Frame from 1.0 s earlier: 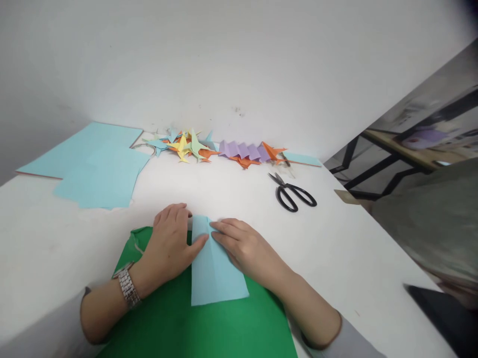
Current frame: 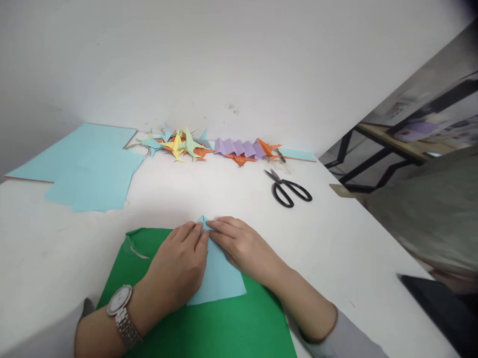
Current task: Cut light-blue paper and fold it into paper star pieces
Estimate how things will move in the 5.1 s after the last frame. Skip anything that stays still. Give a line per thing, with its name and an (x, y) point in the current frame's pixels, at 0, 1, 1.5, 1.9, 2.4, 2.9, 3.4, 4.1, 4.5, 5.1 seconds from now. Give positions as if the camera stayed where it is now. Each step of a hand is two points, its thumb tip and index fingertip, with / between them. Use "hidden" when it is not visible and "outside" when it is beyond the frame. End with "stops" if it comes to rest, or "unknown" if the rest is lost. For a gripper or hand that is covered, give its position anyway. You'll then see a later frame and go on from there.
left hand: (200, 250)/(209, 231) (208, 250)/(210, 241) (206, 250)/(211, 244) (203, 250)/(211, 241) (205, 250)/(209, 242) (205, 251)/(212, 244) (205, 250)/(215, 242) (215, 262)/(217, 240) (216, 266)/(213, 244) (214, 266)/(209, 237)
right hand: (217, 238)/(206, 235) (216, 238)/(207, 235) (216, 238)/(207, 235) (216, 238)/(206, 234) (217, 238)/(207, 235) (216, 238)/(207, 235) (217, 238)/(207, 234) (204, 250)/(199, 222) (200, 249)/(203, 213) (220, 240)/(206, 227)

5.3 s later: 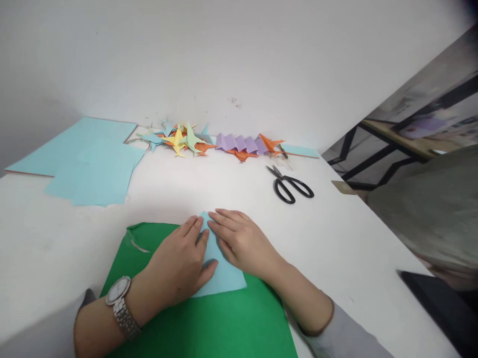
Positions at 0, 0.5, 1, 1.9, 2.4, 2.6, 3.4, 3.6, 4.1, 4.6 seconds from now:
left hand: (215, 261)/(210, 230) (215, 262)/(207, 230) (215, 262)/(208, 230) (215, 262)/(207, 231) (214, 262)/(208, 232) (214, 262)/(209, 233) (214, 261)/(210, 233) (215, 261)/(210, 235) (218, 268)/(210, 235) (219, 272)/(209, 237)
right hand: (220, 234)/(206, 224) (215, 235)/(205, 226) (214, 235)/(205, 226) (213, 235)/(205, 226) (214, 235)/(204, 225) (214, 235)/(204, 225) (215, 236)/(204, 226) (212, 235)/(203, 225) (202, 231)/(201, 212) (208, 239)/(211, 217)

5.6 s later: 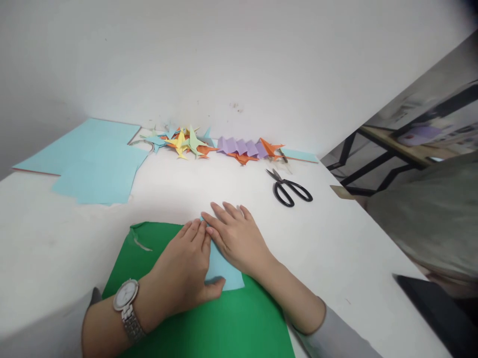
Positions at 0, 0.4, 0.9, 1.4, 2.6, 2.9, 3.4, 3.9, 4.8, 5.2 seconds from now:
light-blue folded paper sheet: (215, 259) (215, 259) (215, 262) (219, 266) (215, 265) (226, 283) (229, 257) (224, 282) (218, 289) (226, 296)
left hand: (222, 279)/(211, 232) (221, 279)/(212, 233) (221, 286)/(209, 236) (212, 257)/(197, 255) (213, 227)/(215, 223) (219, 234)/(217, 244) (203, 231)/(199, 241) (216, 235)/(207, 247) (215, 230)/(209, 240) (213, 233)/(206, 245)
right hand: (210, 227)/(203, 213) (209, 228)/(202, 215) (210, 227)/(204, 212) (211, 227)/(204, 212) (219, 221)/(220, 229) (216, 232)/(222, 238) (237, 209)/(243, 220) (214, 234)/(222, 235) (216, 231)/(222, 241) (215, 237)/(220, 248)

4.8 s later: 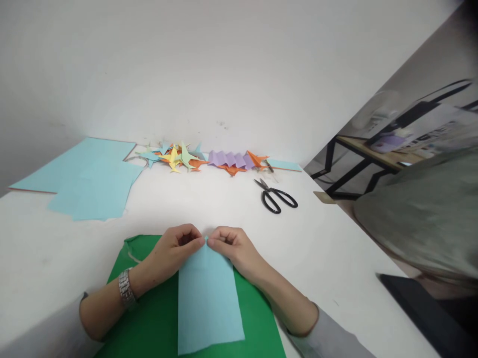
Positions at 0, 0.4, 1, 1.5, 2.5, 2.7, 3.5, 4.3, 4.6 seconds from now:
light-blue folded paper sheet: (208, 295) (216, 301) (205, 282) (208, 293) (209, 268) (210, 271) (206, 274) (203, 273) (204, 270)
left hand: (205, 238)/(200, 248) (203, 242)/(197, 253) (192, 228)/(190, 238) (200, 235)/(191, 245) (193, 232)/(199, 233) (194, 242)/(200, 245) (194, 248)/(203, 243) (192, 244)/(208, 232) (193, 244)/(205, 236)
right hand: (206, 239)/(212, 249) (206, 246)/(210, 255) (218, 244)/(220, 249) (205, 243)/(213, 253) (210, 231)/(217, 240) (212, 234)/(215, 242) (211, 246)/(212, 251) (208, 251)/(200, 240) (213, 247)/(218, 248)

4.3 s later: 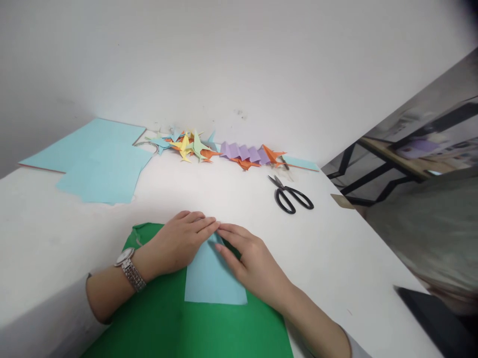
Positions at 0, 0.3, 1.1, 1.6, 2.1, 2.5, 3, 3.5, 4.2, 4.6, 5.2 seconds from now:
left hand: (202, 236)/(219, 225) (203, 237)/(216, 230) (204, 236)/(217, 230) (203, 236)/(216, 231) (202, 238)/(215, 234) (205, 239)/(214, 237) (203, 239)/(215, 236) (202, 239)/(217, 236) (204, 240)/(220, 236) (202, 237)/(221, 235) (202, 240)/(218, 238)
right hand: (220, 246)/(211, 233) (224, 242)/(229, 244) (225, 246)/(220, 236) (229, 238)/(226, 233) (232, 236)/(229, 238) (220, 249)/(216, 238) (218, 251)/(214, 236) (222, 250)/(213, 235) stops

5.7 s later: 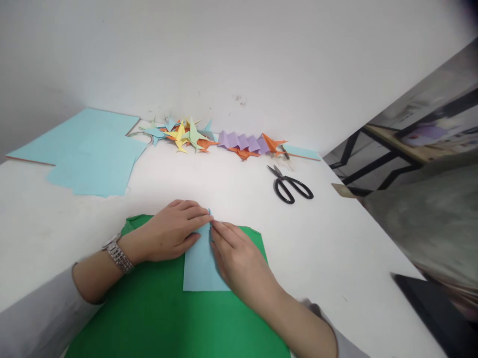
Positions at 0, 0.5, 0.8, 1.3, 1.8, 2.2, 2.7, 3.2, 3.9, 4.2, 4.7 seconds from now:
right hand: (216, 241)/(207, 226) (217, 241)/(207, 227) (216, 242)/(207, 232) (220, 247)/(209, 240) stops

